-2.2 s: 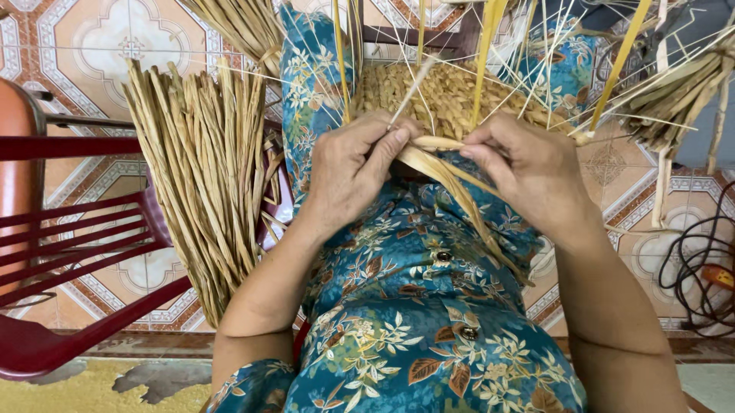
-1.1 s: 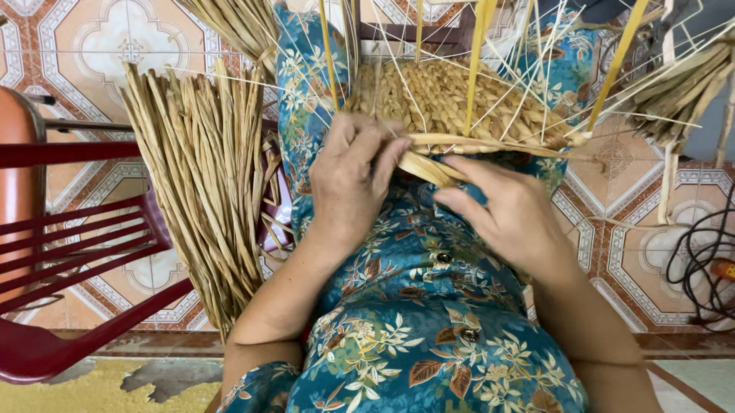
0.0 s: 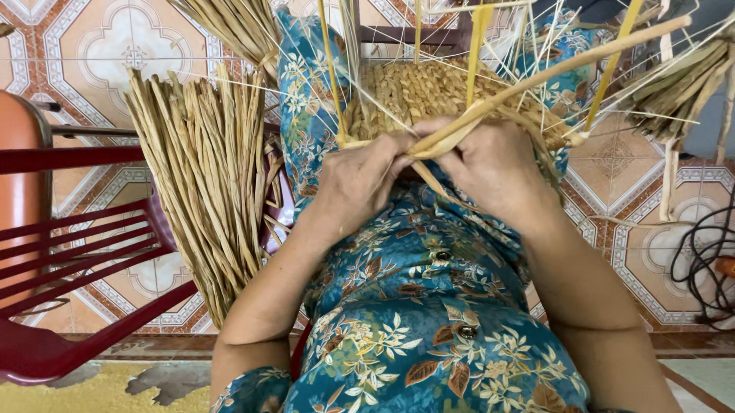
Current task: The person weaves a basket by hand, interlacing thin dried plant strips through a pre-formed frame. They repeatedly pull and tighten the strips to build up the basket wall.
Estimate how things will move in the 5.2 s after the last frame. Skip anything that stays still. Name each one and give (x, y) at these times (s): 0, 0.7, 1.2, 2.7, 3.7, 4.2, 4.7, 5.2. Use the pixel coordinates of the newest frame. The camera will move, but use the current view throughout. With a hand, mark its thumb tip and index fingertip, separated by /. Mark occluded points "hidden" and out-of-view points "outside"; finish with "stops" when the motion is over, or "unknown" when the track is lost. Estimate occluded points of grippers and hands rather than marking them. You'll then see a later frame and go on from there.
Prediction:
long pale dried plant strip: (540, 78) (614, 126) (600, 140) (515, 258) (479, 213) (470, 207) (453, 197) (583, 85)
left hand: (412, 157)/(407, 143) (424, 152)/(428, 142) (424, 155)/(421, 133) (433, 159)/(435, 148) (445, 148)/(445, 141) (456, 165)/(437, 137) (445, 144)/(436, 129) (463, 156)/(452, 151)
right hand: (431, 141)/(426, 124) (448, 168)/(473, 134) (457, 166)/(454, 155) (456, 143)/(451, 131) (482, 157)/(498, 149) (466, 184)/(481, 168) (450, 215)/(464, 195) (519, 145)/(526, 137)

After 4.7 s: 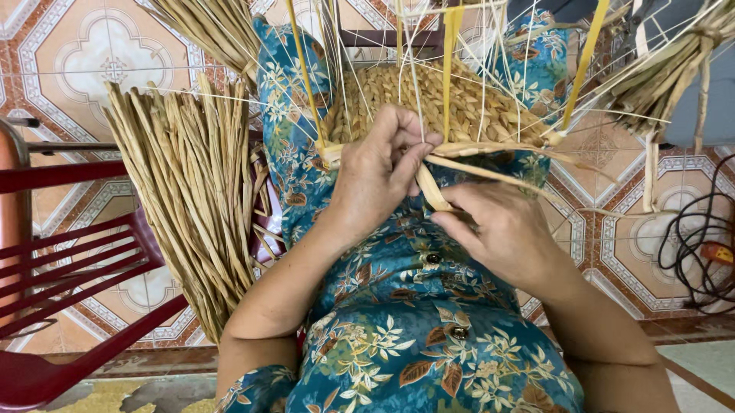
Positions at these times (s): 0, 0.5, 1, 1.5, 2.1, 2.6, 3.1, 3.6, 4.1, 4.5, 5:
woven basket with yellow wire frame: (425, 101) (428, 102) (429, 102) (436, 108) (433, 103) (430, 101) (422, 103) (424, 105) (423, 105) (422, 103) (409, 95)
long pale dried plant strip: (439, 197) (559, 81) (443, 60) (473, 77) (471, 108) (614, 187) (586, 178) (519, 192) (499, 224) (497, 232) (471, 203)
left hand: (428, 145)/(418, 130) (446, 157)/(435, 151) (441, 137)/(431, 131) (414, 143)/(419, 115) (418, 169)/(446, 129) (420, 155)/(441, 123) (419, 158)/(454, 130) (457, 151)/(455, 147) (465, 141)/(459, 129) (467, 152)/(485, 137) (362, 148)/(367, 119)
right hand: (437, 216)/(449, 195) (499, 144)/(505, 136) (468, 117)/(470, 75) (486, 96)/(475, 86) (496, 161)/(487, 134) (573, 182)/(579, 205) (463, 217)/(478, 168) (530, 130)/(520, 112) (461, 173)/(467, 164) (485, 160)/(505, 142) (544, 154)/(548, 143)

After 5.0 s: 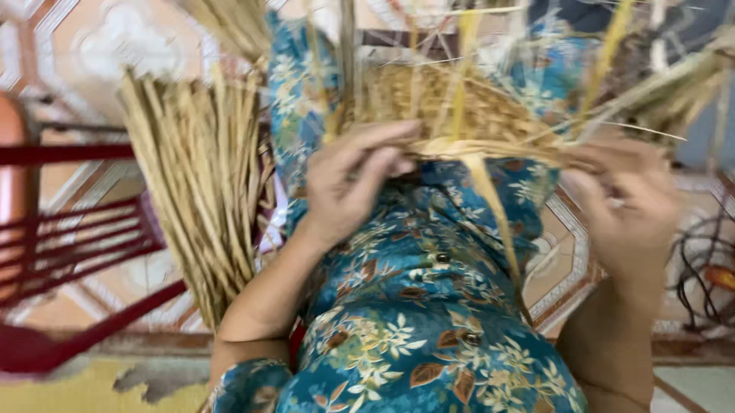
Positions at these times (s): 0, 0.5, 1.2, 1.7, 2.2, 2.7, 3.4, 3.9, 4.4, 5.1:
woven basket with yellow wire frame: (442, 101) (410, 97) (410, 97) (410, 97) (410, 97) (441, 110) (441, 106) (438, 103) (438, 99) (443, 99)
long pale dried plant strip: (500, 224) (500, 224) (500, 224) (500, 224) (500, 224) (500, 224) (500, 224) (500, 224) (512, 187) (637, 167)
long golden-brown dried plant strip: hidden hidden (132, 147) (48, 163) (539, 230) (582, 209) (640, 181) (637, 173) (613, 175) (520, 226)
left hand: (391, 149)/(400, 121) (239, 173)/(229, 173) (152, 155)/(162, 155) (36, 147)/(42, 126) (423, 255)/(427, 227) (480, 159)/(482, 139) (470, 175)/(477, 163) (479, 166)/(476, 158) (480, 145)/(476, 132) (492, 150)/(489, 141)
right hand: (571, 171)/(576, 160) (556, 185)/(554, 178) (515, 181)/(514, 169) (490, 186)/(488, 174) (603, 237)/(584, 220) (688, 254)/(706, 234) (496, 157)/(498, 128) (483, 151)/(490, 138) (530, 198)/(527, 186) (516, 175)/(519, 163)

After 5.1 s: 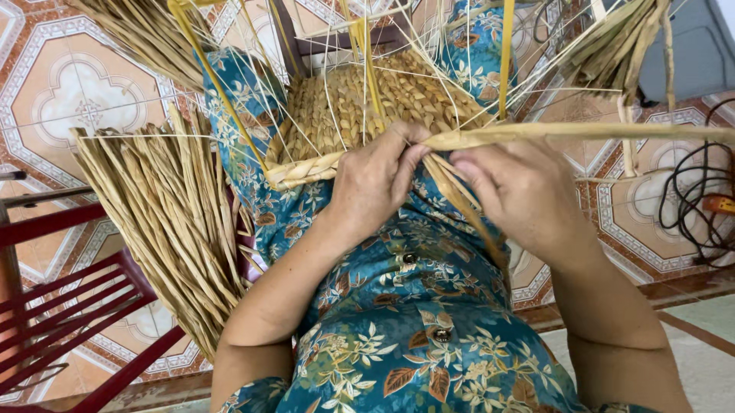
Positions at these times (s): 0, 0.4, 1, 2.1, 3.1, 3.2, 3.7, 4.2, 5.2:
long pale dried plant strip: (574, 132) (580, 144) (582, 209) (503, 192) (495, 157) (499, 158) (488, 161) (477, 175) (488, 200)
long golden-brown dried plant strip: (473, 218) (495, 235) (492, 222) (477, 235) (474, 229) (474, 229) (469, 181) (570, 74) (530, 82)
left hand: (427, 146)/(421, 139) (430, 149)/(425, 143) (430, 146)/(430, 131) (448, 153)/(449, 144) (420, 144)/(412, 121) (438, 156)/(428, 131) (442, 142)/(440, 138) (449, 149)/(439, 144) (464, 150)/(468, 137)
right hand: (458, 166)/(458, 153) (477, 129)/(476, 122) (481, 133)/(480, 136) (476, 134)/(486, 116) (509, 169)/(519, 166) (477, 213)/(491, 197) (481, 196)/(477, 180) (476, 134)/(467, 118) (480, 145)/(479, 136)

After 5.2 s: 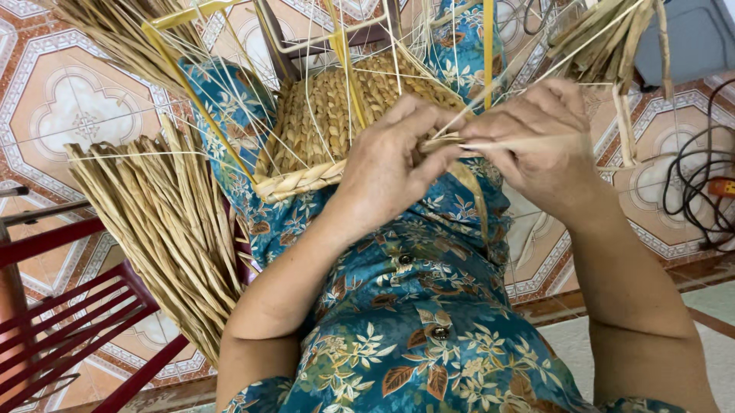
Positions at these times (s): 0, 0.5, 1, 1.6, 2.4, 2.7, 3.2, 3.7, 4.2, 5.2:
long golden-brown dried plant strip: (511, 75) (508, 127) (539, 125) (640, 136) (507, 205) (507, 202) (489, 214) (493, 211) (492, 212) (492, 166)
left hand: (449, 146)/(452, 133) (450, 156)/(439, 116) (449, 140)/(449, 119) (453, 136)/(456, 130) (453, 137)/(459, 110) (447, 135)/(449, 119) (446, 133)/(442, 125) (457, 130)/(457, 126) (478, 134)/(478, 126) (468, 119)/(463, 108)
right hand: (466, 141)/(464, 131) (448, 183)/(483, 142) (450, 186)/(456, 176) (483, 160)/(490, 166) (480, 108)/(465, 94) (500, 115)/(487, 107) (491, 138)/(485, 139) (521, 95)/(514, 85) (508, 127)/(539, 125) (473, 169)/(477, 136)

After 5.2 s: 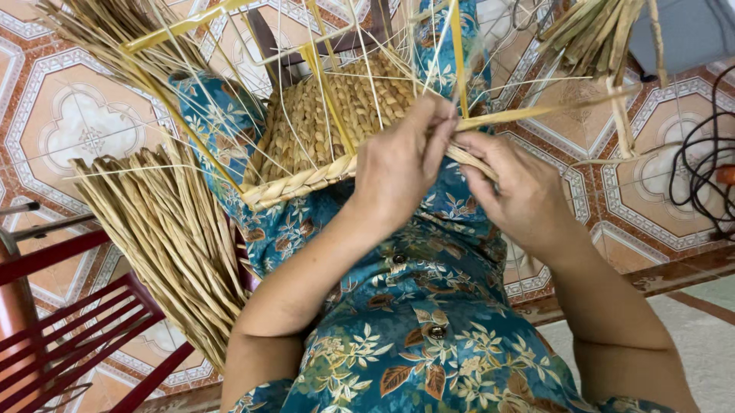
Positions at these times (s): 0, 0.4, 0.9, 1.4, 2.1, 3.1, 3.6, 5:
woven basket with yellow wire frame: (339, 112) (339, 111) (340, 113) (342, 112) (342, 112) (334, 121) (336, 120) (334, 90)
long golden-brown dried plant strip: (482, 166) (578, 122) (443, 36) (509, 69) (568, 60) (542, 84) (561, 117) (374, 238)
left hand: (455, 122)/(449, 111) (464, 127)/(455, 130) (459, 125)/(444, 121) (451, 113)/(460, 108) (405, 120)/(399, 120) (443, 145)/(450, 117) (463, 118)/(458, 105) (194, 177)/(191, 149)
right hand: (463, 171)/(466, 138) (497, 130)/(511, 120) (460, 85)/(467, 61) (519, 98)/(515, 74) (583, 74)/(567, 73) (461, 167)/(487, 129) (490, 106)/(483, 99) (506, 52)/(529, 23)

